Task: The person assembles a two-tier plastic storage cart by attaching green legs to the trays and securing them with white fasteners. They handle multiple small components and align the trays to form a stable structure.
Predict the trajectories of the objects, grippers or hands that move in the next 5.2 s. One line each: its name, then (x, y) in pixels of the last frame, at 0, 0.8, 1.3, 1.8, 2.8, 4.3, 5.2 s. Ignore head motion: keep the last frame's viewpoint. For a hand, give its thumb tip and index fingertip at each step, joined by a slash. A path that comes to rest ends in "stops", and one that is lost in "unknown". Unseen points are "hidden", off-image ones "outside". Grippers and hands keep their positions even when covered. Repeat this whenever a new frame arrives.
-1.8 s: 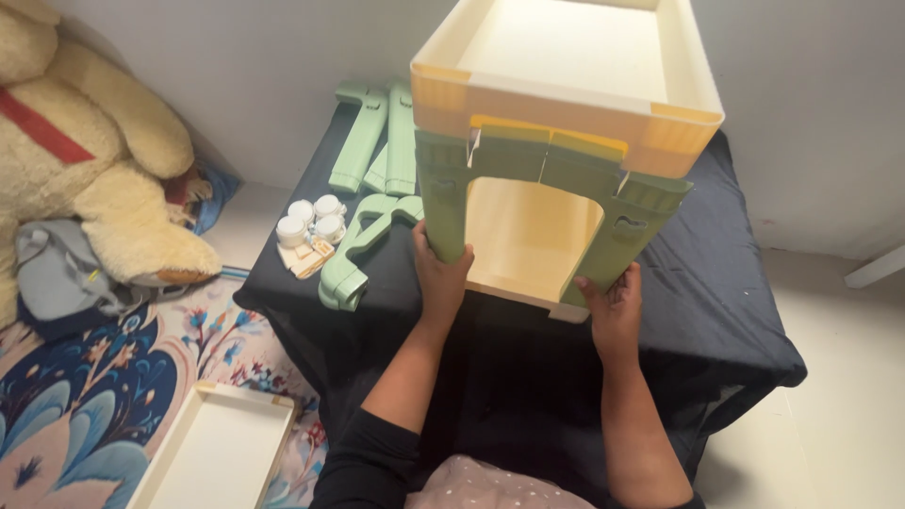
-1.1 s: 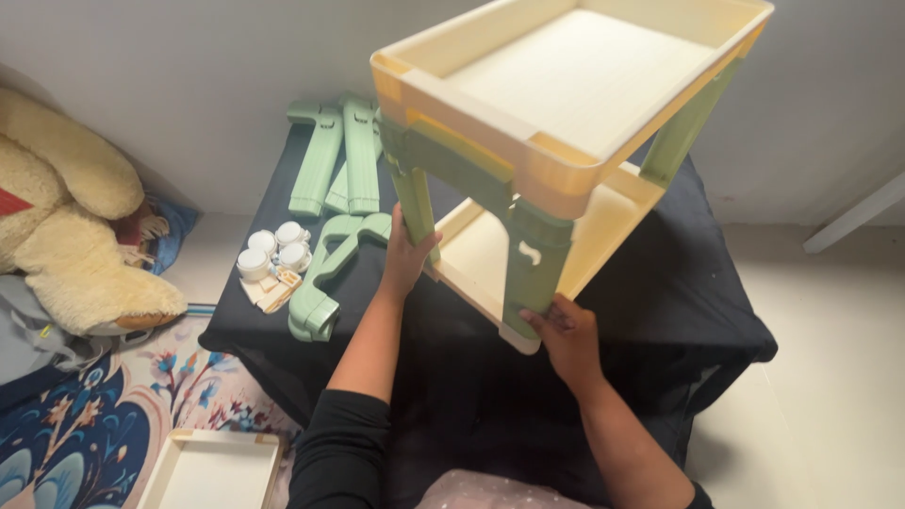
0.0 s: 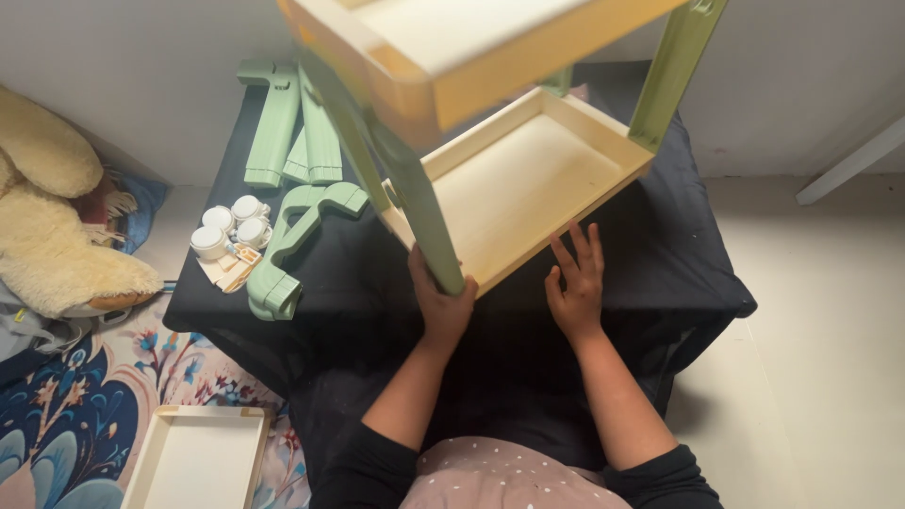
cream plastic tray: (474, 31) (586, 37) (543, 37) (592, 47) (483, 65) (449, 34) (494, 48)
cream cart base tray with green legs: (520, 187) (517, 207) (488, 203) (508, 207) (477, 244) (465, 249) (465, 249)
green plastic leg: (557, 81) (634, 125) (613, 138) (589, 165) (487, 273) (422, 230) (422, 230)
green plastic leg: (676, 71) (707, 174) (676, 181) (655, 199) (418, 248) (431, 263) (428, 264)
left hand: (468, 278)/(425, 235) (462, 251)/(438, 210) (465, 259)/(474, 246) (452, 248)/(459, 230) (377, 226)/(400, 208) (411, 216)/(424, 207) (415, 219)/(435, 212)
right hand: (554, 267)/(549, 235) (550, 268)/(539, 250) (561, 272)/(605, 258) (562, 265)/(591, 256) (424, 309)/(408, 293) (358, 210)/(378, 177) (395, 210)/(378, 132)

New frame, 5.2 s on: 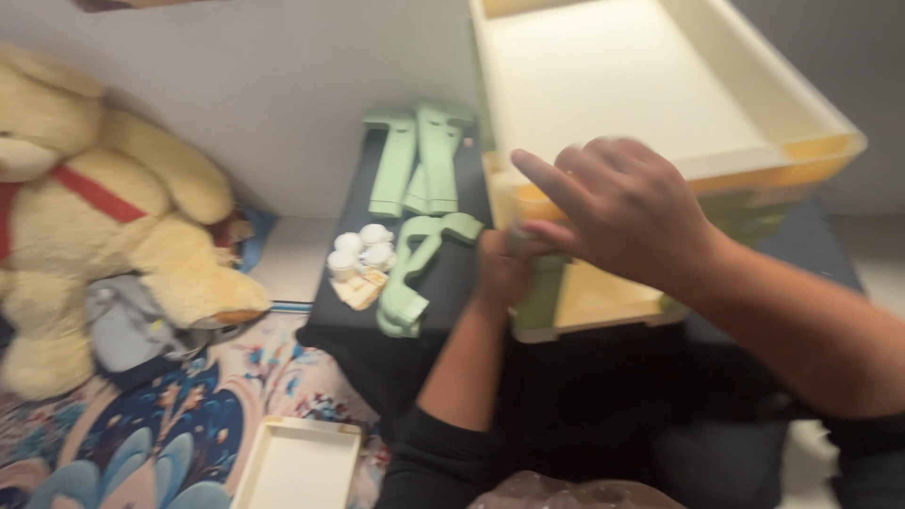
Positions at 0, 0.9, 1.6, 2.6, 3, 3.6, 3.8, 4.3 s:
cream plastic tray: (651, 88) (618, 84) (644, 73) (599, 98) (570, 90) (542, 61) (529, 130) (546, 138)
green plastic leg: (735, 233) (706, 241) (697, 240) (661, 272) stops
green plastic leg: (537, 283) (547, 293) (547, 293) (516, 276) (493, 275) (489, 264) (488, 263) (478, 294)
left hand: (541, 239)/(552, 234) (764, 196)/(695, 159) (785, 179)/(702, 132) (518, 221)/(488, 202) (506, 241)/(499, 230) (511, 242)/(505, 231) (517, 241)/(508, 230) (352, 130)/(376, 96)
right hand: (539, 229)/(535, 161) (631, 227)/(686, 202) (644, 229)/(691, 214) (602, 215)/(603, 165) (465, 232)/(453, 183) (498, 188)/(511, 129) (497, 245)/(496, 173) (594, 350)/(574, 286)

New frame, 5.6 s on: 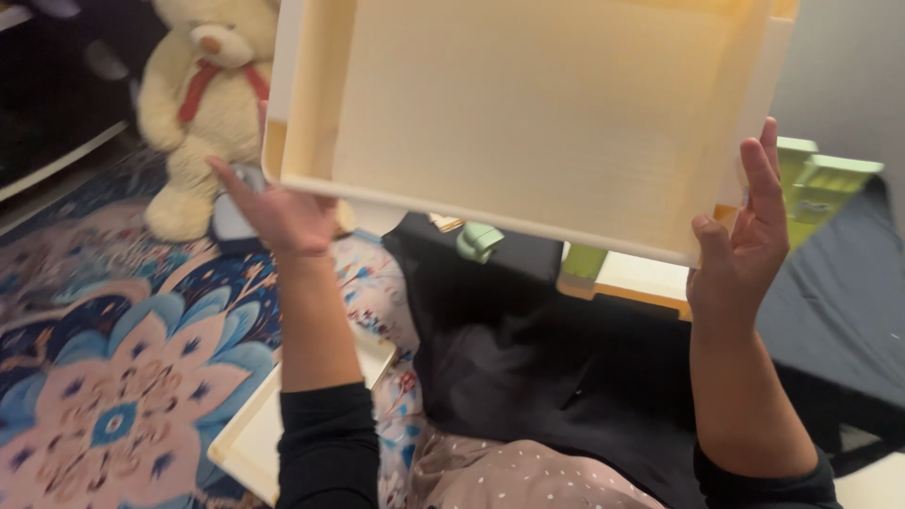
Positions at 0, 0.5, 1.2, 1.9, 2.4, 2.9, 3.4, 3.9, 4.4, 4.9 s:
cream plastic tray: (523, 106) (280, 260) (291, 376) (301, 388) (306, 365) stops
cream cart base tray with green legs: (636, 276) (636, 276) (636, 276) (636, 276) (636, 276) (636, 276) (636, 276) (640, 219) (619, 218) (620, 216)
green plastic leg: (827, 198) (827, 198) (827, 198) (827, 198) (827, 198) (827, 198) (827, 198) (751, 205) (708, 218) (696, 219)
green plastic leg: (583, 262) (583, 262) (583, 262) (583, 262) (583, 262) (583, 262) (583, 262) (572, 157) (560, 168) (560, 168)
left hand: (215, 166)/(272, 110) (193, 364)/(131, 346) (245, 468)/(203, 465) (275, 478)/(237, 476) (320, 400)/(282, 382) (442, 321)/(417, 283) (567, 311)/(522, 260) (553, 253)/(531, 211) (643, 291)/(652, 253) (635, 287)/(646, 270)
right hand: (701, 220)/(741, 146) (433, 258)/(385, 238) (380, 361)/(367, 333) (387, 378)/(375, 348) (383, 373)/(355, 342) (478, 314)/(483, 277) (670, 318)/(709, 298) (688, 294)/(698, 282) (657, 297)/(663, 289) (659, 304)/(672, 279)

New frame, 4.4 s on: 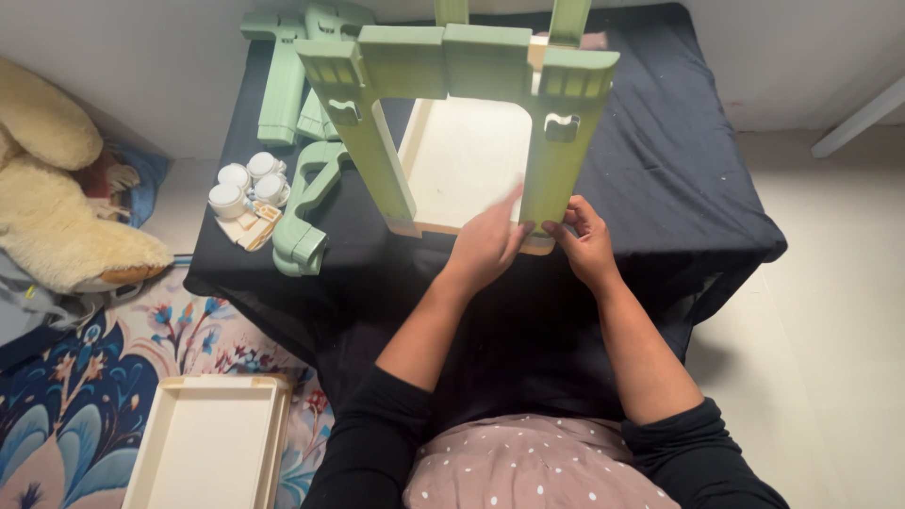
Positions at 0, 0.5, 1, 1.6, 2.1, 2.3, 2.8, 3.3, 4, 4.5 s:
cream cart base tray with green legs: (474, 156) (473, 153) (472, 155) (487, 146) (487, 146) (487, 146) (487, 146) (490, 156) (520, 153) (522, 155)
green plastic leg: (559, 134) (550, 142) (563, 137) (625, 137) (667, 172) (659, 172) (662, 185) stops
green plastic leg: (361, 134) (361, 134) (361, 134) (361, 134) (361, 134) (361, 134) (361, 134) (359, 163) (466, 170) (465, 170)
left hand: (529, 225)/(522, 182) (520, 224)/(523, 200) (520, 221)/(529, 191) (559, 257)/(557, 201) (581, 258)/(583, 226) (599, 266)/(607, 240) (449, 267)/(455, 263) (392, 227)/(390, 205) (467, 242)/(461, 222) (468, 228)/(464, 202)
right hand: (544, 223)/(547, 211) (549, 229)/(552, 197) (552, 224)/(555, 192) (587, 254)/(601, 218) (667, 224)/(681, 200) (658, 221)/(675, 197) (609, 234)/(611, 215) (453, 265)/(454, 226) (549, 251)/(532, 232) (495, 236)/(487, 209)

